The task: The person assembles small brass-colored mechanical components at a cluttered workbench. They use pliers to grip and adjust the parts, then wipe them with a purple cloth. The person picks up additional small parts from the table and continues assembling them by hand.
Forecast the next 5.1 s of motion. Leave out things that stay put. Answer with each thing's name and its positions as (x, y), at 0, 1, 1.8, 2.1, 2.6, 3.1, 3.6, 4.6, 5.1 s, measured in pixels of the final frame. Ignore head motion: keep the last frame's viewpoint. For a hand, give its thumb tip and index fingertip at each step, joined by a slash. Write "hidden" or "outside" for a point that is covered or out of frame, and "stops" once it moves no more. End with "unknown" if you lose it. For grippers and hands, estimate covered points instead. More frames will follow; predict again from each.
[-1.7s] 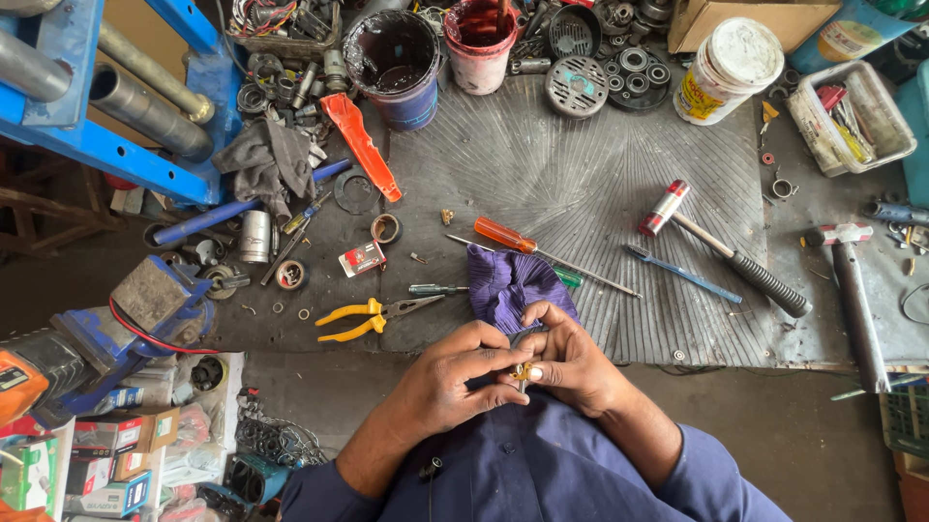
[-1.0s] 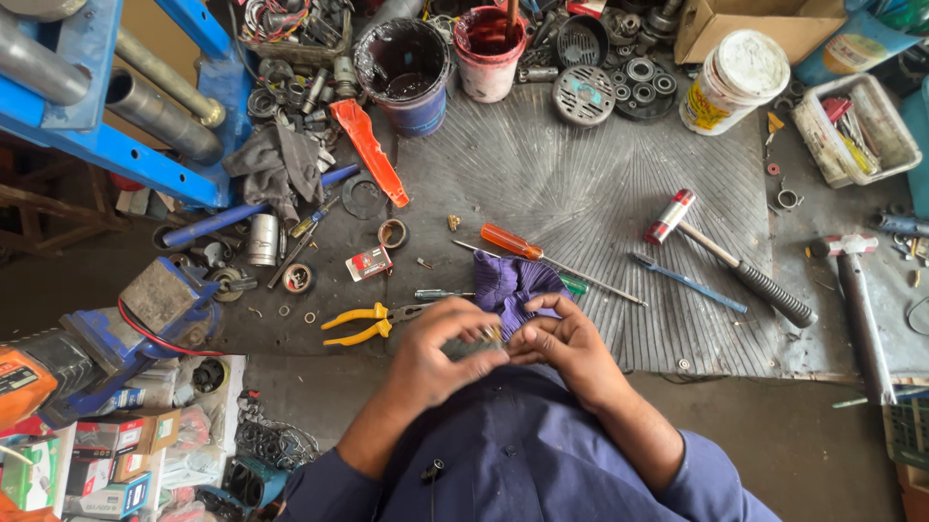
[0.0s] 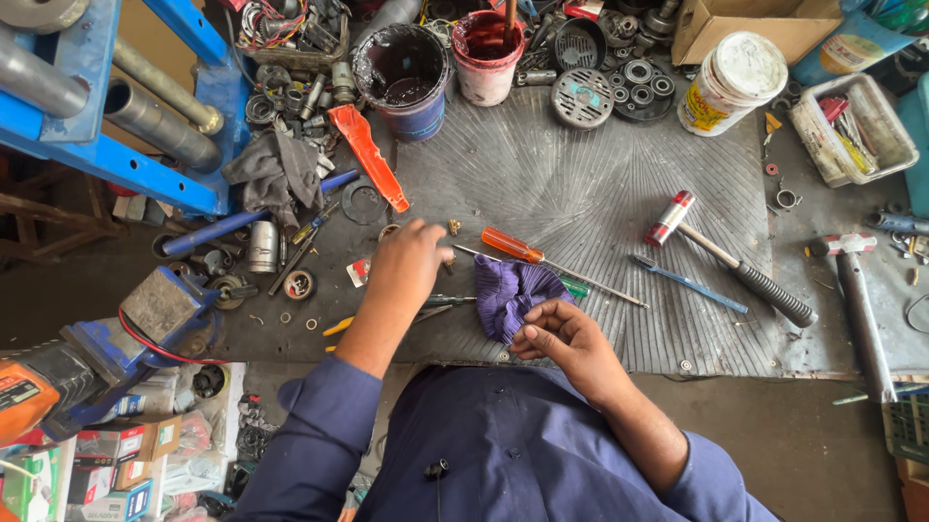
yellow-handled pliers: (343, 331) (343, 331) (343, 331) (343, 331) (385, 342) (324, 415) (240, 499) outside outside
small brass brush holder: hidden hidden (518, 372) (517, 367) (521, 352) (475, 402) (436, 451) outside outside
left hand: (450, 255)/(441, 235) (520, 340)/(519, 321) (504, 367)/(497, 365) (451, 313)/(450, 302) (381, 359)/(377, 324) (359, 405)/(398, 375) (318, 459)/(364, 419) outside/(335, 503) outside
right hand: (532, 329)/(528, 322) (532, 331)/(520, 319) (521, 369)/(515, 364) (525, 370)/(519, 363) (529, 364)/(516, 339) (479, 413)/(465, 388) (438, 468)/(429, 429) outside/(425, 510) outside/(435, 514)

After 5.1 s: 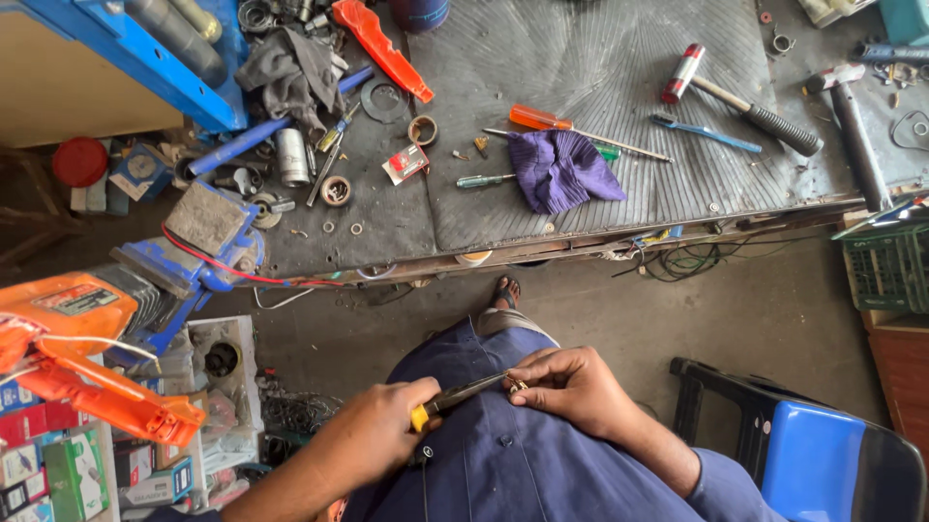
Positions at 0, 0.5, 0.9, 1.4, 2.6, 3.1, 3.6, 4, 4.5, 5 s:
yellow-handled pliers: (436, 406) (444, 391) (463, 336) (509, 286) (510, 260) (517, 253) (548, 208) (561, 197) (562, 202) (493, 176)
small brass brush holder: (517, 386) (521, 362) (540, 304) (576, 250) (595, 211) (558, 158) stops
tiny carbon brush with spring: hidden hidden hidden hidden (560, 215) (571, 208) hidden hidden hidden (610, 190)
left hand: (439, 425)/(430, 409) (454, 407)/(446, 396) (471, 349)/(463, 333) (506, 304)/(503, 280) (534, 266)/(515, 257) (536, 261)/(519, 243) (527, 230)/(559, 174) (545, 211)/(572, 163) (544, 223)/(576, 169) (519, 194)/(513, 151)
right hand: (520, 397)/(510, 378) (523, 374)/(515, 356) (540, 321)/(537, 302) (583, 253)/(565, 252) (604, 213)/(588, 205) (587, 212)/(568, 210) (585, 215)/(562, 228) (584, 213)/(565, 230) (589, 209)/(575, 230) (614, 182)/(611, 211)

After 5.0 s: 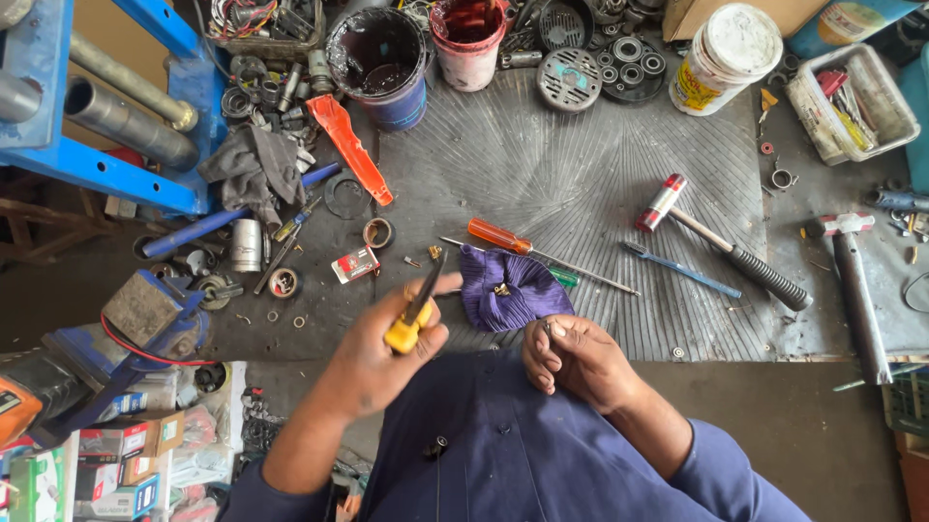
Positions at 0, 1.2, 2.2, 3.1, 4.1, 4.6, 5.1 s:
yellow-handled pliers: (417, 312) (458, 202) stops
small brass brush holder: (501, 289) (501, 289) (497, 287) outside outside outside outside
tiny carbon brush with spring: (553, 329) (550, 289) (457, 331) outside outside hidden hidden
left hand: (446, 330)/(447, 283) (521, 259)/(523, 239) (452, 339)/(454, 324) outside outside outside outside
right hand: (558, 322)/(552, 352) (557, 293)/(537, 294) (517, 290)/(513, 280) (437, 514)/(416, 481) outside outside outside

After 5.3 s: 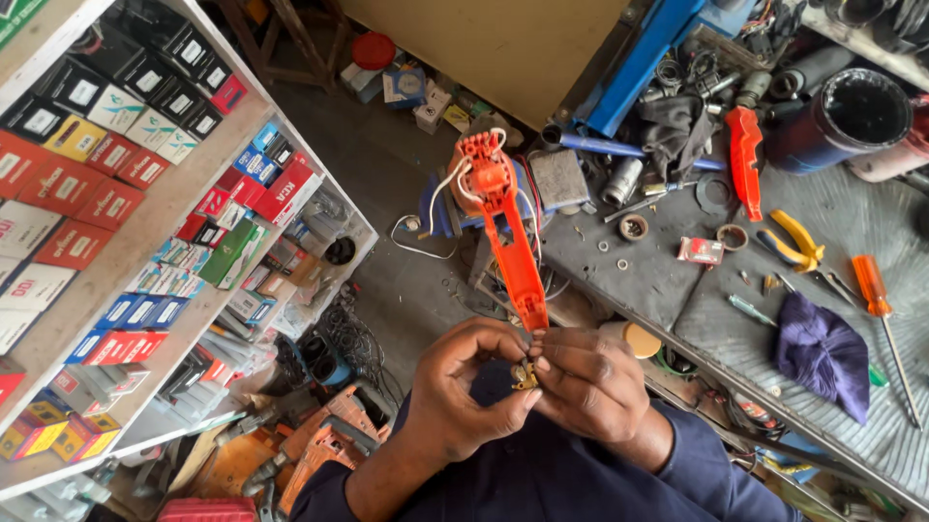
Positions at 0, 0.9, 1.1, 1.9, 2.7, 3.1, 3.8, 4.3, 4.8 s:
small brass brush holder: (524, 376) (487, 314) (469, 323) (412, 335) (404, 332) (411, 332) (423, 333) (413, 355) (406, 380)
tiny carbon brush with spring: hidden hidden hidden (441, 345) (417, 347) (426, 348) hidden hidden hidden
left hand: (532, 397)/(516, 358) (472, 328)/(494, 293) (453, 338)/(485, 305) (397, 354)/(435, 328) (396, 342)/(397, 312) (394, 327)/(403, 323) (410, 335)/(417, 326) (399, 355)/(409, 337) (401, 374)/(414, 377)
right hand: (514, 376)/(541, 359) (484, 339)/(513, 295) (475, 335)/(501, 311) (442, 350)/(458, 335) (425, 364)/(429, 348) (431, 364)/(438, 349) (435, 365)/(442, 349) (422, 377)/(435, 357) (395, 399)/(404, 350)

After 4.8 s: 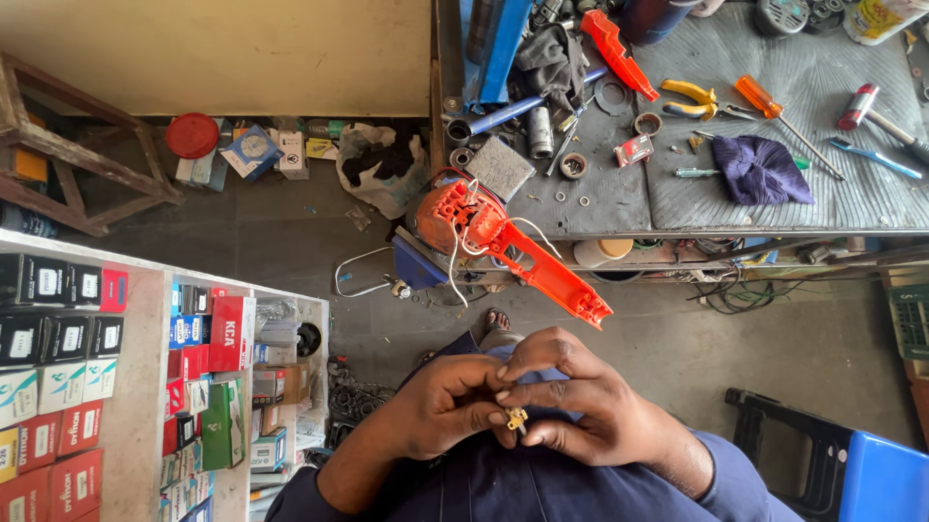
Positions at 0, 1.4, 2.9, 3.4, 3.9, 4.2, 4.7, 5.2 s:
small brass brush holder: (515, 419) (525, 426) (515, 333) (458, 417) (408, 492) (449, 509) (453, 517) outside
tiny carbon brush with spring: hidden hidden hidden hidden (486, 336) (488, 360) (500, 365) hidden
left hand: (504, 415)/(511, 408) (516, 440)/(519, 423) (502, 361)/(495, 335) (440, 389)/(422, 377) (423, 488)/(398, 496) (464, 508)/(443, 513) outside outside
right hand: (526, 443)/(505, 400) (525, 443)/(523, 402) (524, 328)/(524, 321) (486, 354)/(474, 352) (499, 332)/(486, 330) (497, 351)/(487, 351) (509, 358)/(499, 358) (481, 361)/(473, 358)

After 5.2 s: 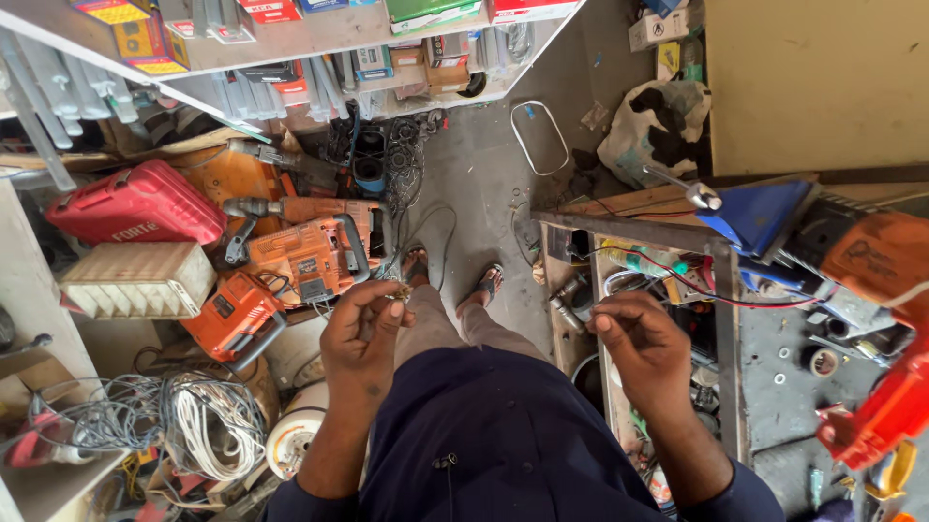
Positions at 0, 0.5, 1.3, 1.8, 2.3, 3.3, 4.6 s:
small brass brush holder: (402, 291) (436, 287) (424, 197) (406, 157) (403, 146) (404, 106) hidden
crumpled grey plastic scrap: hidden hidden (419, 113) (418, 120) (419, 140) (417, 110) (406, 121)
left hand: (398, 308)/(395, 288) (451, 282)/(452, 278) (429, 197)/(429, 191) (408, 163)/(404, 159) (404, 149)/(398, 146) (405, 113)/(399, 107) (374, 115)/(369, 114)
right hand: (598, 321)/(597, 312) (459, 284)/(459, 274) (428, 192)/(429, 189) (407, 144)/(407, 124) (417, 132)/(425, 134) (437, 117)/(439, 108) (431, 121)/(434, 113)

